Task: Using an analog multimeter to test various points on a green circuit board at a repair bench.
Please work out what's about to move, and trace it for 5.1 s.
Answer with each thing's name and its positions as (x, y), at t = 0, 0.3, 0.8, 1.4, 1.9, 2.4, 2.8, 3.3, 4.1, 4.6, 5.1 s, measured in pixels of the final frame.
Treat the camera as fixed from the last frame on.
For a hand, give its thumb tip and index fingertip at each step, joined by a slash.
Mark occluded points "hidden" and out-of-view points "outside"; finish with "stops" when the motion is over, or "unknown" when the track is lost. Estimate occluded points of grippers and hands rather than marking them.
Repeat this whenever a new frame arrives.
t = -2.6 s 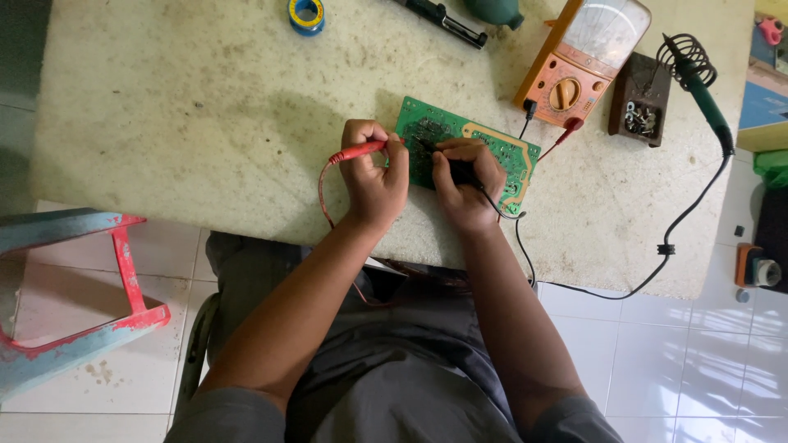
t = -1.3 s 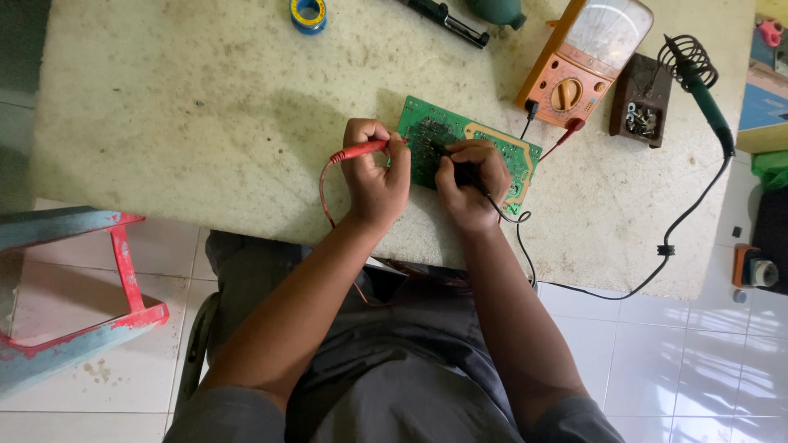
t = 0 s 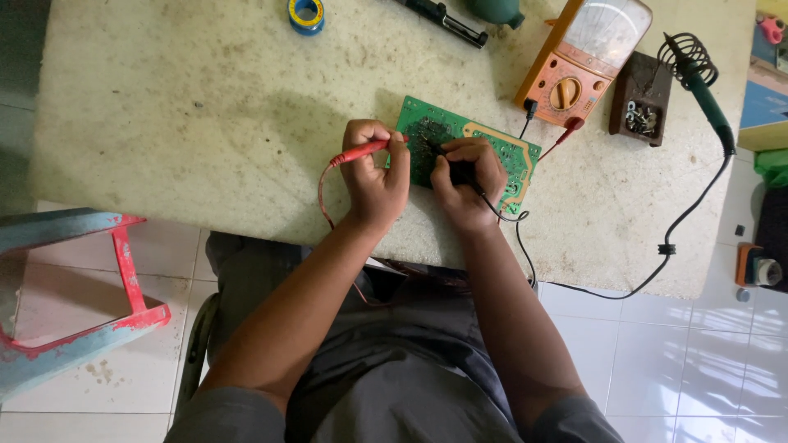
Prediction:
right hand: (439, 155)/(451, 161) (439, 155)/(451, 161) (440, 154)/(451, 161) (440, 155)/(451, 161) (454, 160)/(464, 168) stops

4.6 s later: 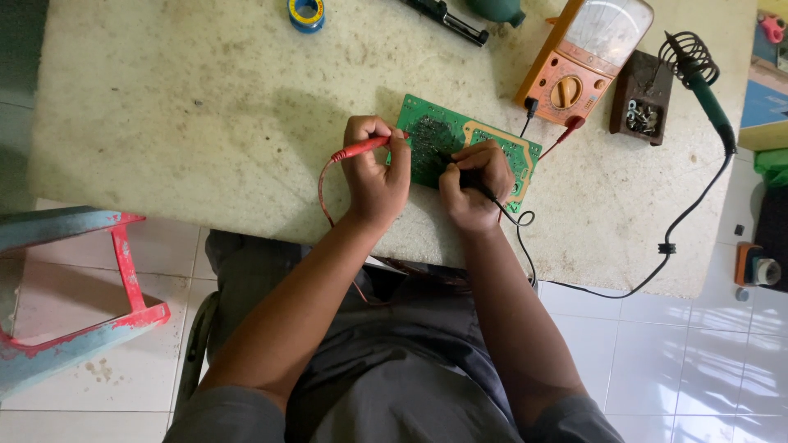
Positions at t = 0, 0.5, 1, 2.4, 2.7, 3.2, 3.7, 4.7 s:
left hand: (396, 130)/(390, 140) (395, 131)/(390, 140) (399, 138)/(393, 147) (402, 147)/(398, 154) stops

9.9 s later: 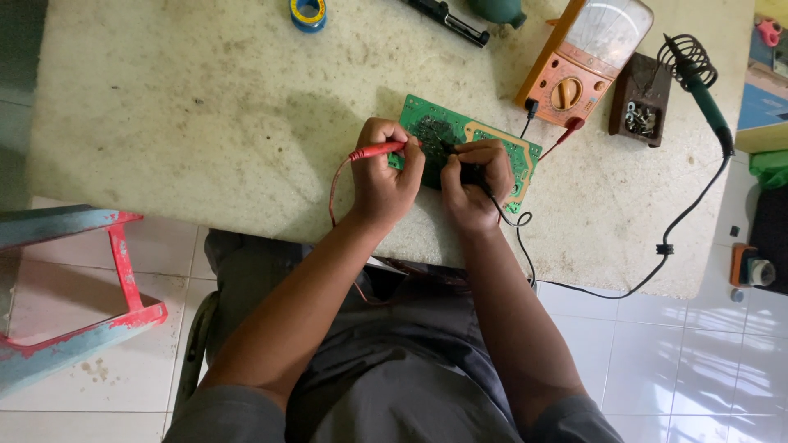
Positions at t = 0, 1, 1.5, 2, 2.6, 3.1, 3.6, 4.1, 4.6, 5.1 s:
black multimeter probe: (467, 169) (464, 167) (464, 167) (467, 167) (466, 167) (470, 171) (467, 170) (469, 168) (479, 155) (477, 158)

